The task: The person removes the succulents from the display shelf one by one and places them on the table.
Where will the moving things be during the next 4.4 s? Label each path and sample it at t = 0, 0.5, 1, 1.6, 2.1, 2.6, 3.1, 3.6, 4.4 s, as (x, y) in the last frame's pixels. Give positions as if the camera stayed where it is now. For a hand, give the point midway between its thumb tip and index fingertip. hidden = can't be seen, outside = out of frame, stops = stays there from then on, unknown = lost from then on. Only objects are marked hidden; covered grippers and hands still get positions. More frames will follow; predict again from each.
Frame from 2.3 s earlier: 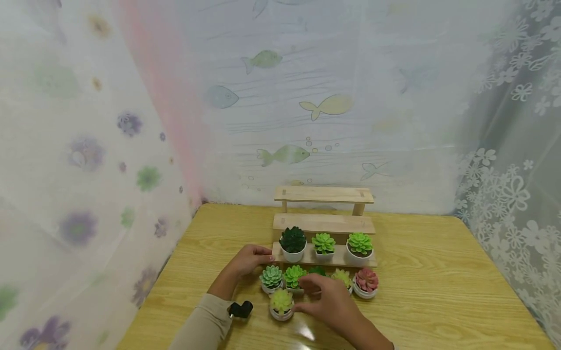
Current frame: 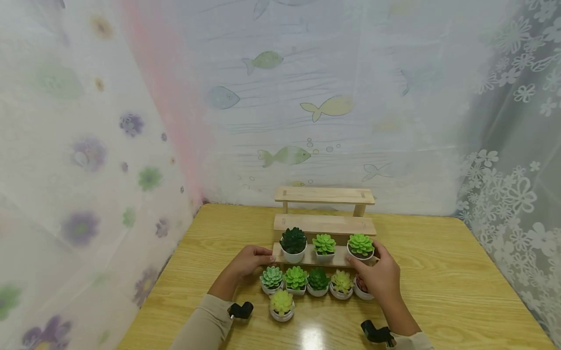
bright green succulent in round white pot: (360, 249) (359, 249) (353, 250) (346, 256) (336, 267) (328, 280) (323, 287) (320, 292) (310, 307)
right hand: (356, 246) (354, 245) (348, 249) (343, 259) (332, 271) (322, 285) (317, 292) (312, 297) (307, 312)

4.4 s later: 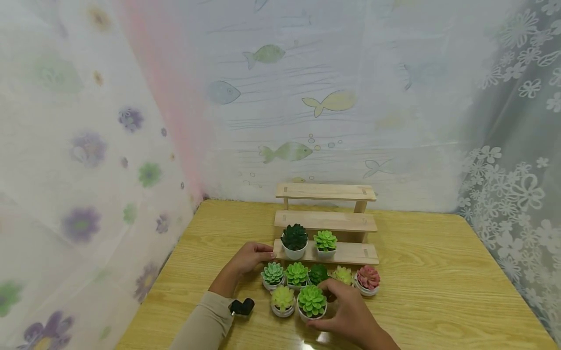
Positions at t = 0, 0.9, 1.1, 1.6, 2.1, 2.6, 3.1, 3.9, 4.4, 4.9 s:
right hand: (308, 309) (308, 301) (305, 298) (305, 299) (304, 296) (311, 272) (321, 250) (321, 242) stops

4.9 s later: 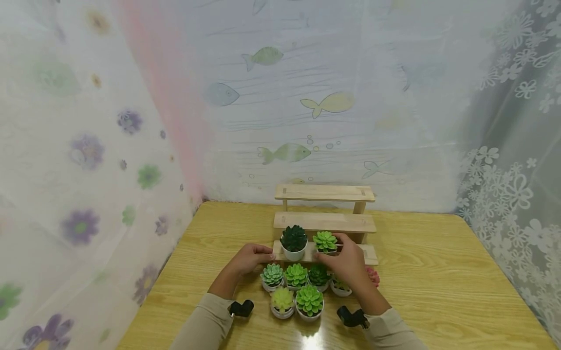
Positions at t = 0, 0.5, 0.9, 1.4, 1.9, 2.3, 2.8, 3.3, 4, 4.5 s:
light green succulent in square white pot: (326, 244) (327, 247) (329, 251) (334, 264) (336, 274) (337, 284) (339, 296) (338, 302) stops
right hand: (320, 243) (322, 247) (322, 252) (330, 264) (335, 277) (339, 288) (341, 297) (340, 303) (340, 308) (342, 309)

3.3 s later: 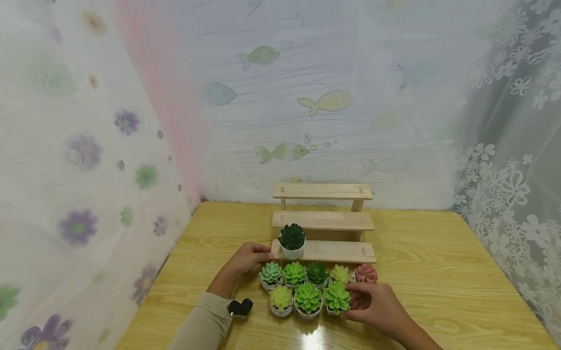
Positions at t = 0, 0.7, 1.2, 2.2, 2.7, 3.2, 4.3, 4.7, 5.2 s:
dark green succulent in round white pot: (292, 240) (292, 240) (292, 240) (292, 240) (292, 240) (292, 241) (296, 240) (309, 241) (329, 246)
right hand: (339, 301) (338, 306) (341, 306) (331, 267) (310, 242) (297, 242) (294, 241) (306, 240) (325, 246)

